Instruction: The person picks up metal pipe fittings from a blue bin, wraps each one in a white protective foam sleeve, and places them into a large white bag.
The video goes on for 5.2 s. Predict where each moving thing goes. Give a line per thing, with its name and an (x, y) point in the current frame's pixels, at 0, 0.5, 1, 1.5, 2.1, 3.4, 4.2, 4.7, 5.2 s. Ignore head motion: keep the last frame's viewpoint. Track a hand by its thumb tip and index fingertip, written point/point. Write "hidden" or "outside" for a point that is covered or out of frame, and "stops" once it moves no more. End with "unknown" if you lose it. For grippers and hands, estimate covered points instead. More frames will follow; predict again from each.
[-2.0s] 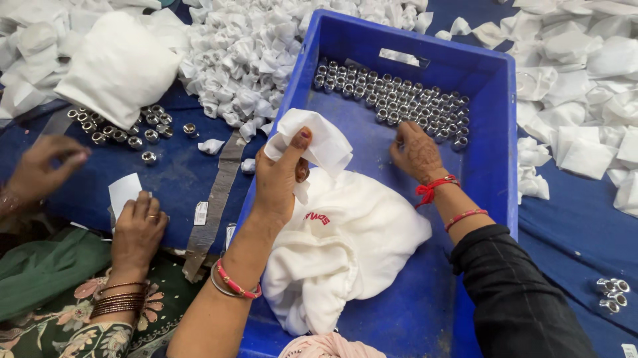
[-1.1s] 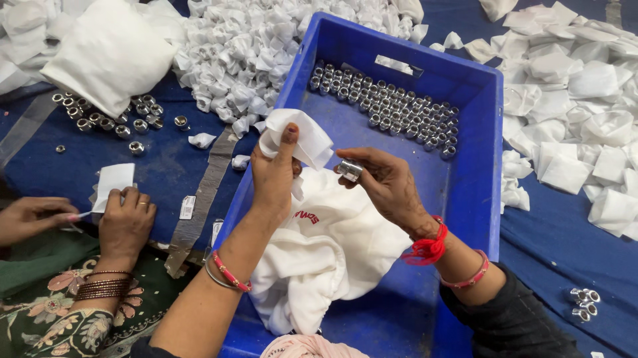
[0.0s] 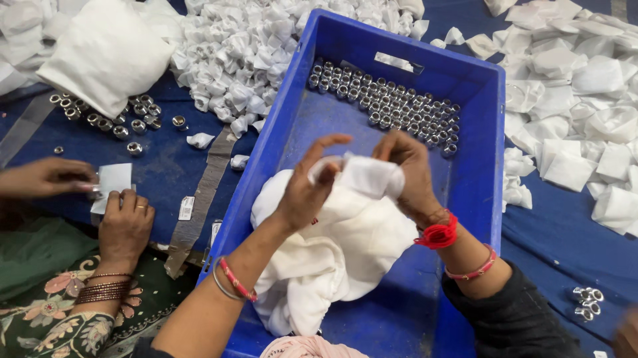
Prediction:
white foam sleeve: (369, 176) (330, 171) (335, 166) (336, 169) (331, 185) (350, 162) hidden hidden hidden
white foam sleeve: hidden hidden hidden hidden hidden hidden (310, 174) (322, 156) (286, 150)
left hand: (339, 165)/(345, 146) (327, 152)/(331, 149) (339, 163)/(343, 151) (342, 167)/(343, 153) (345, 180)/(348, 173) (343, 190)/(337, 143) (306, 149)/(326, 123) (322, 145)/(319, 145) (272, 127)/(281, 128)
right hand: (365, 164)/(381, 161) (348, 187)/(331, 156) (347, 169)/(346, 156) (353, 169)/(351, 156) (346, 185)/(363, 177) (349, 167)/(355, 161) (330, 192)/(332, 144) (374, 145)/(370, 127) (401, 134)/(403, 123)

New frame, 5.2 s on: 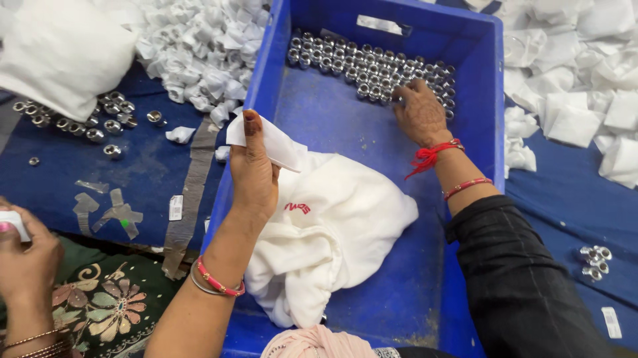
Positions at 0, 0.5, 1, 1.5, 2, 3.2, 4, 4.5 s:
white foam sleeve: (269, 142) (295, 146) (264, 133) (271, 137) (284, 139) (302, 143) (353, 159) (309, 161)
left hand: (250, 118)/(261, 117) (278, 120)/(287, 119) (225, 116)/(251, 112) (232, 119)/(270, 117) (245, 125)/(283, 123) (283, 128)/(298, 126) (340, 181)/(335, 164) (301, 138)/(298, 139)
right hand: (395, 108)/(396, 96) (383, 100)/(388, 96) (319, 149)/(308, 141) (325, 152)/(323, 143) (330, 154)/(333, 143) (335, 146)/(342, 135) (342, 152)/(357, 143) (333, 173)/(313, 153)

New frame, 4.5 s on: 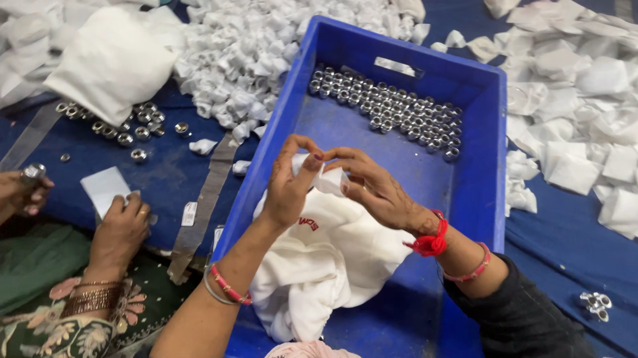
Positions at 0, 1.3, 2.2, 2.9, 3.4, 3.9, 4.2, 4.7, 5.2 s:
white foam sleeve: (324, 176) (355, 180) (352, 178) (325, 175) (326, 168) (328, 156) hidden hidden hidden
large white cloth bag: (323, 259) (323, 259) (323, 259) (323, 259) (323, 259) (323, 259) (324, 246) (326, 237) (330, 234)
left hand: (319, 155)/(316, 156) (365, 190)/(357, 166) (361, 186)/(355, 168) (337, 173)/(334, 162) (343, 168)/(334, 145) (305, 179)/(278, 165) (335, 213)/(310, 187) (291, 193)/(304, 178) (321, 186)/(319, 179)
right hand: (345, 189)/(328, 170) (366, 180)/(372, 168) (363, 181)/(369, 168) (345, 201)/(345, 155) (344, 200)/(340, 158) (341, 168)/(326, 141) (345, 171)/(332, 142) (368, 182)/(363, 169) (312, 281)/(304, 273)

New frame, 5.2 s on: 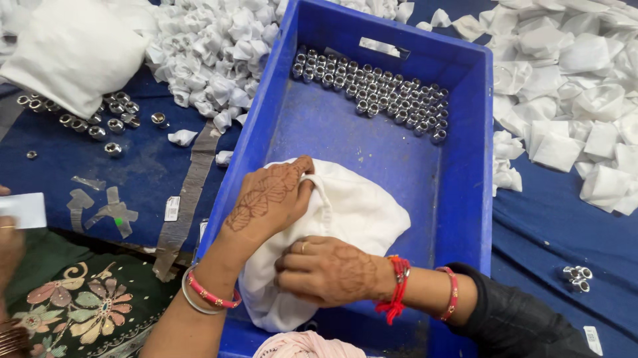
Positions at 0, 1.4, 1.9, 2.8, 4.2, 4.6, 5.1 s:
large white cloth bag: (319, 231) (316, 236) (312, 235) (314, 234) (298, 244) (304, 242) (309, 243)
bunch of white foam sleeves: hidden hidden hidden hidden (329, 261) (318, 253) (338, 243)
left hand: (308, 179)/(306, 172) (295, 205)/(311, 181) (299, 205)/(309, 182) (298, 204)/(309, 184) (307, 211)/(312, 182) stops
right hand: (301, 280)/(293, 272) (316, 235)/(297, 224) (324, 240)/(300, 223) (326, 240)/(305, 226) (325, 260)/(310, 245) (330, 258)/(300, 235) (334, 249)/(320, 223)

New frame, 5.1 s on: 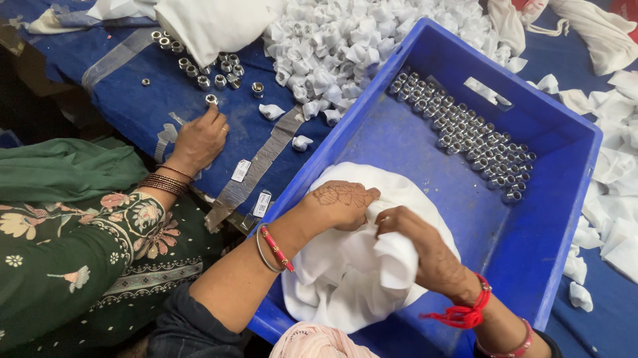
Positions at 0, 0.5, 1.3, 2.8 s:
large white cloth bag: (361, 249) (362, 254) (363, 264) (363, 264)
bunch of white foam sleeves: (391, 259) (452, 196) (476, 187) (425, 195)
left hand: (363, 219)/(373, 195) (370, 286)/(363, 259) (408, 199)/(397, 193) (430, 185)/(424, 161)
right hand: (383, 263)/(380, 234) (454, 194)/(465, 187) (472, 192)/(488, 178) (440, 211)/(443, 186)

